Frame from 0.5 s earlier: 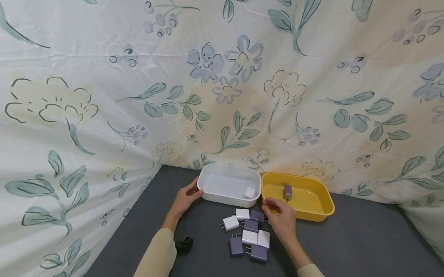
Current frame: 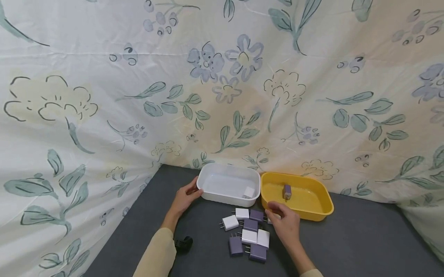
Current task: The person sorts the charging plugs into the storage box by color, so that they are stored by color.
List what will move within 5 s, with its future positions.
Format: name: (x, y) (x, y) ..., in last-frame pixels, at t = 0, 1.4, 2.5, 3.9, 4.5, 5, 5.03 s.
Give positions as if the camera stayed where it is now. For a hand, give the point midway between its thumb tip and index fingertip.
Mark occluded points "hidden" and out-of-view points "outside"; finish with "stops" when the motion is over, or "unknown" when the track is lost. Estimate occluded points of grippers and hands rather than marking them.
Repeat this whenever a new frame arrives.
white charging plug: hidden (274, 217) (274, 220) (272, 216) (267, 212) (261, 207) (260, 207)
right hand: (268, 208) (281, 218) (279, 220) (278, 217) (274, 212) (267, 208) (266, 207)

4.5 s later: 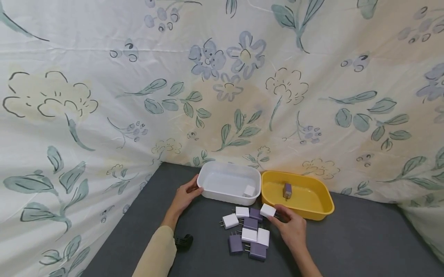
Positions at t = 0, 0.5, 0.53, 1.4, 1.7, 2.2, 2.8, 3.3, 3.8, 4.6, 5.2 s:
white charging plug: (268, 211) (261, 206) (261, 206) (254, 197) (252, 194) (250, 193) (246, 190) (242, 189) (238, 189) (232, 183) (232, 183)
right hand: (274, 212) (267, 207) (267, 206) (260, 199) (257, 196) (255, 194) (251, 191) (247, 190) (242, 189) (246, 188) (252, 191)

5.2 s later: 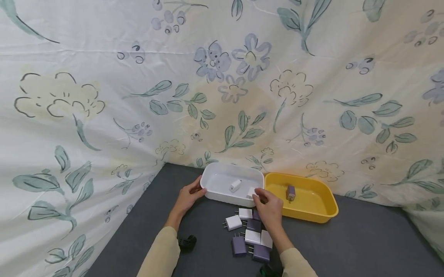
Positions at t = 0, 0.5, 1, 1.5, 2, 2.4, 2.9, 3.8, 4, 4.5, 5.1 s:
right hand: (255, 193) (255, 197) (258, 201) (262, 210) (264, 214) (266, 216) (266, 217) (266, 218) (266, 218) (267, 217) (269, 214)

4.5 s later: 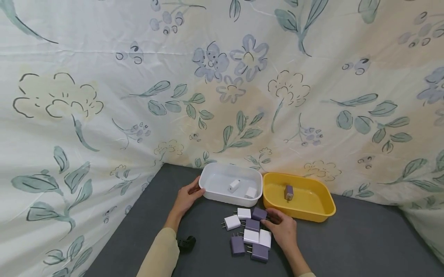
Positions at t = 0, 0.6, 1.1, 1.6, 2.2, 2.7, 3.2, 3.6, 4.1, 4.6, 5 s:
purple charging plug: (259, 214) (260, 212) (261, 210) (262, 205) (266, 200) (273, 196) (277, 194) (281, 191) (286, 188) (289, 187) (291, 185)
right hand: (266, 216) (267, 213) (268, 212) (269, 207) (273, 202) (281, 198) (284, 195) (289, 193) (294, 190) (297, 188) (299, 186)

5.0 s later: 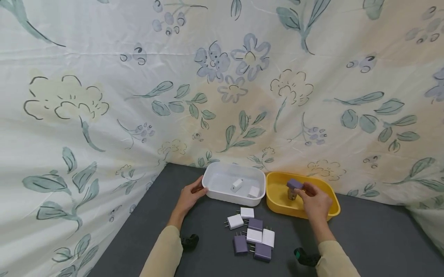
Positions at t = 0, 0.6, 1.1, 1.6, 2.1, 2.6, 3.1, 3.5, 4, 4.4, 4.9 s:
right hand: (302, 186) (307, 186) (307, 188) (303, 190) (301, 195) (301, 200) (292, 206) (289, 210) (282, 216) (278, 225) (275, 232)

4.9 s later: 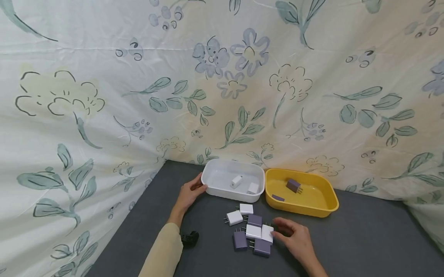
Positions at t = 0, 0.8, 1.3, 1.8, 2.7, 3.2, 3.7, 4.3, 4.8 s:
white charging plug: (267, 234) (267, 233) (267, 233) (268, 233) (269, 227) (267, 223) (266, 216) (261, 209) (258, 205)
right hand: (274, 228) (271, 233) (271, 233) (271, 234) (274, 229) (272, 225) (271, 217) (266, 210) (264, 206)

